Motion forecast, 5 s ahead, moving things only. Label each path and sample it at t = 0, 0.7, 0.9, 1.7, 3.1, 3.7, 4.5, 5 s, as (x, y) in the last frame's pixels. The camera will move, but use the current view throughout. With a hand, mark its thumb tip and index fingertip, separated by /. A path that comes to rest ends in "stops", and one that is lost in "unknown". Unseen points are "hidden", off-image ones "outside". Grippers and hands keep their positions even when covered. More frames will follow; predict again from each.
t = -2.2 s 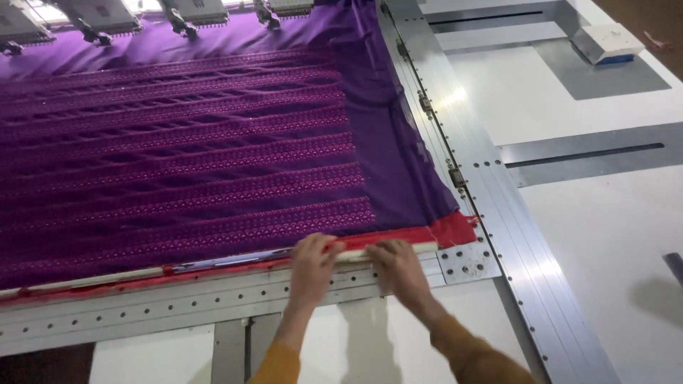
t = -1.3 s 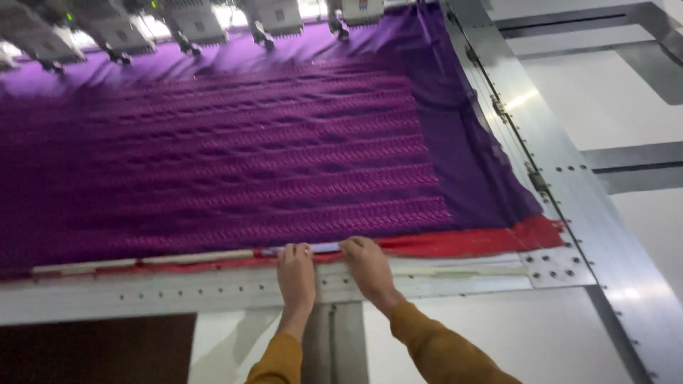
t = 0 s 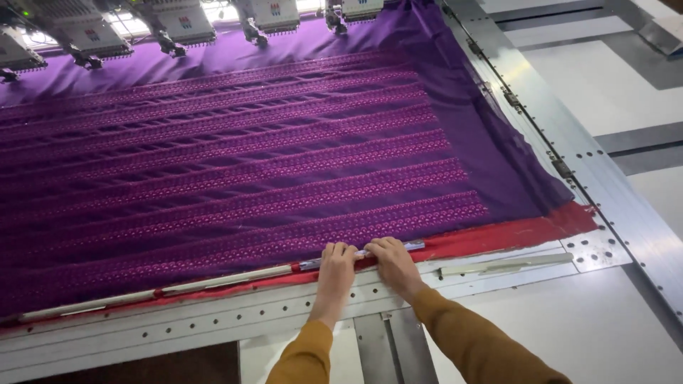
shiny bluish frame clip: (361, 254) (343, 291) (353, 298) (389, 290) stops
cream plastic frame clip: (227, 279) (227, 279) (227, 279) (234, 282) (241, 281) (249, 276) (218, 317) (262, 316)
cream plastic frame clip: (87, 305) (87, 305) (87, 305) (87, 305) (87, 305) (87, 305) (87, 305) (110, 305)
left hand: (362, 255)/(354, 254) (341, 301)/(338, 292) (324, 327)/(317, 305) (219, 291)/(217, 281) (217, 285)/(211, 284) (221, 280)/(217, 281) (166, 334)/(164, 325) (76, 316)/(76, 307)
right hand: (377, 254)/(365, 250) (351, 299)/(348, 291) (369, 314)/(353, 306) (227, 293)/(227, 283) (237, 288)/(225, 275) (235, 280)/(227, 276) (180, 328)/(183, 324) (116, 320)/(112, 313)

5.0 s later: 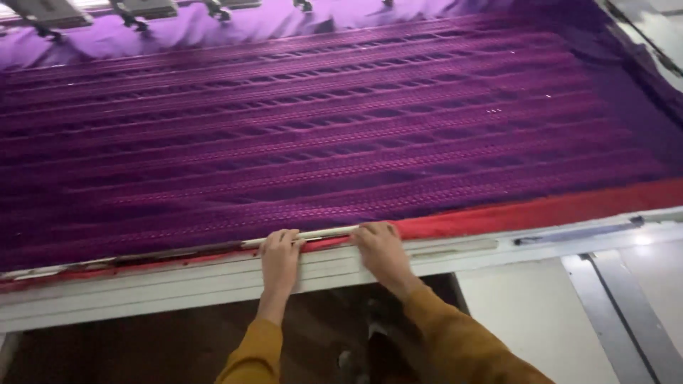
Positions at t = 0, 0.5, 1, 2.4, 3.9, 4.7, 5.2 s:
cream plastic frame clip: (315, 235) (308, 239) (310, 238) (297, 265) (318, 263) stops
dark brown frame clip: (176, 254) (176, 254) (176, 254) (171, 253) (191, 251) stops
left hand: (304, 239)/(298, 232) (290, 244)/(296, 234) (293, 237)/(290, 233) (168, 251)/(178, 248) (159, 253)/(158, 246) stops
right hand: (357, 241)/(351, 235) (316, 238)/(314, 235) (321, 239)/(314, 231) (283, 279)/(273, 254) (181, 255)/(175, 241) (179, 257)/(172, 241) (184, 254)/(174, 243)

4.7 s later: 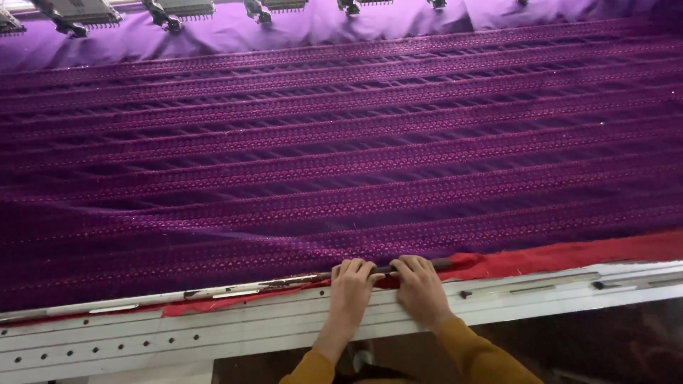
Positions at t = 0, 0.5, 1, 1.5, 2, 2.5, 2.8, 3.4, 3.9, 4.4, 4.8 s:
dark brown frame clip: (386, 268) (386, 268) (396, 274) (395, 302) stops
chipped white and brown frame clip: (251, 287) (251, 287) (251, 287) (252, 287) (253, 285) (256, 276) (255, 280) (246, 320) (253, 336) stops
left hand: (382, 276)/(374, 268) (380, 272)/(374, 272) (382, 277)/(373, 273) (241, 291)/(244, 285) (231, 293)/(231, 283) (228, 279)/(231, 281) (236, 278)/(236, 280) (201, 309)/(208, 298) outside outside outside
right hand: (405, 280)/(392, 262) (406, 276)/(391, 264) (402, 283)/(391, 275) (374, 315)/(373, 303) (252, 295)/(252, 286) (264, 283)/(260, 276) (258, 283)/(254, 283) (235, 335)/(230, 327) (241, 364)/(229, 357) outside outside

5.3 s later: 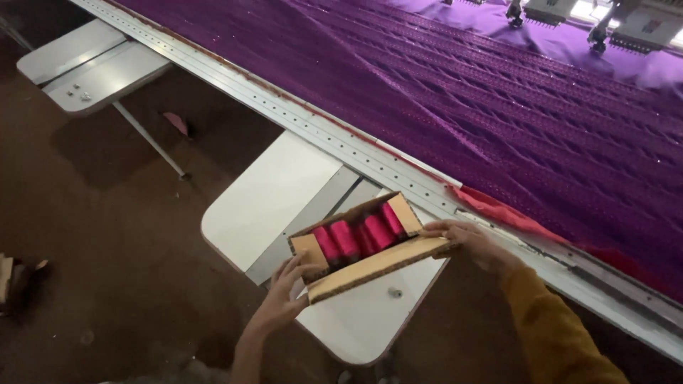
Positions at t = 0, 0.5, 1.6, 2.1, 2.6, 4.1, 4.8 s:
cardboard box of pink thread spools: (361, 245) (357, 240) (356, 246) (357, 257) (385, 259) hidden hidden
left hand: (317, 294)/(320, 271) (304, 257)/(295, 228) (307, 227)/(300, 232) (305, 227)/(303, 232) (338, 208)/(334, 212) (408, 158)/(406, 159) (413, 155)/(405, 157)
right hand: (444, 232)/(424, 232) (410, 206)/(404, 192) (388, 197)/(399, 196) (396, 206)/(403, 213) (430, 233)/(437, 241) (421, 168)/(421, 165) (426, 163)/(423, 164)

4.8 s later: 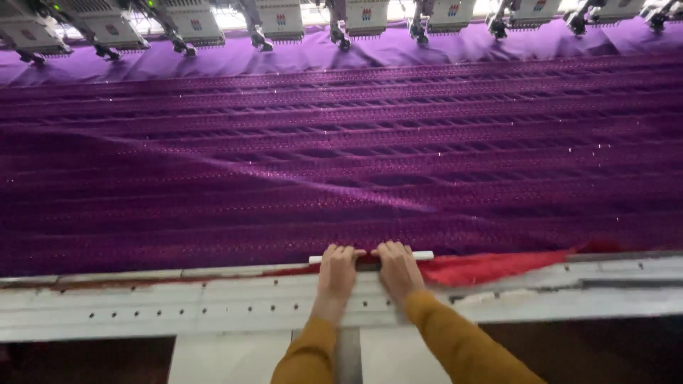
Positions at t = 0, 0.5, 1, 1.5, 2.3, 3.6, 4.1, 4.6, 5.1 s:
white plastic frame clip: (370, 257) (368, 266) (380, 292) (392, 295) stops
cream plastic frame clip: (245, 271) (245, 271) (245, 271) (252, 268) (249, 266) (245, 298) (253, 298) stops
left hand: (361, 252)/(353, 258) (360, 273)/(354, 264) (288, 300)/(293, 293) (232, 269)/(233, 263) (227, 269)/(223, 265) (134, 313)/(142, 309) (66, 286)/(78, 277) (68, 277)/(73, 271) (70, 276)/(75, 273)
right hand: (382, 256)/(379, 258) (379, 274)/(373, 265) (377, 305)/(375, 287) (250, 273)/(250, 263) (246, 268)/(245, 262) (239, 313)/(227, 298) (98, 289)/(103, 281) (92, 278)/(85, 276) (101, 279)/(91, 276)

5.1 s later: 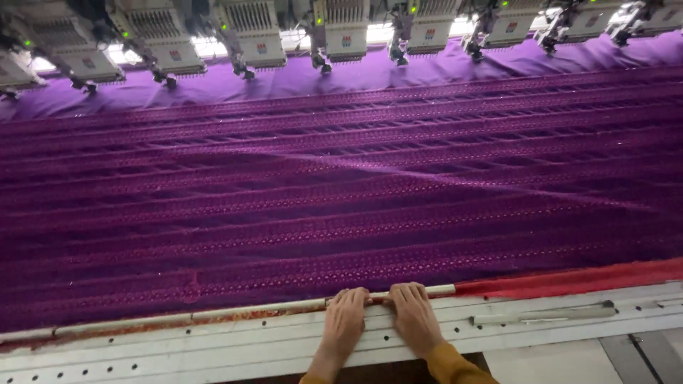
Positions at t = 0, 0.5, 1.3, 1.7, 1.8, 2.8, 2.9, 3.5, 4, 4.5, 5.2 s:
cream plastic frame clip: (390, 295) (389, 294) (388, 293) (389, 292) (389, 292) (390, 301) (391, 311) (409, 329) stops
cream plastic frame clip: (258, 309) (258, 309) (258, 309) (258, 309) (258, 309) (258, 309) (258, 309) (258, 309) (259, 309) (263, 306) (272, 301)
left hand: (362, 302)/(368, 299) (360, 305)/(369, 301) (368, 301)/(366, 300) (364, 300)/(364, 296) (363, 298)/(362, 294) (370, 302)/(364, 298) (366, 309)/(364, 308) (302, 321)/(305, 318) (239, 311)/(234, 314) (240, 313)/(239, 304) (240, 309)/(244, 304)
right hand: (399, 304)/(388, 301) (401, 305)/(389, 301) (388, 301)/(390, 303) (380, 305)/(385, 295) (380, 306)/(386, 294) (378, 309)/(377, 299) (381, 317)/(376, 309) (390, 336)/(391, 324) (257, 312)/(257, 307) (258, 310)/(255, 305) (273, 311)/(268, 300)

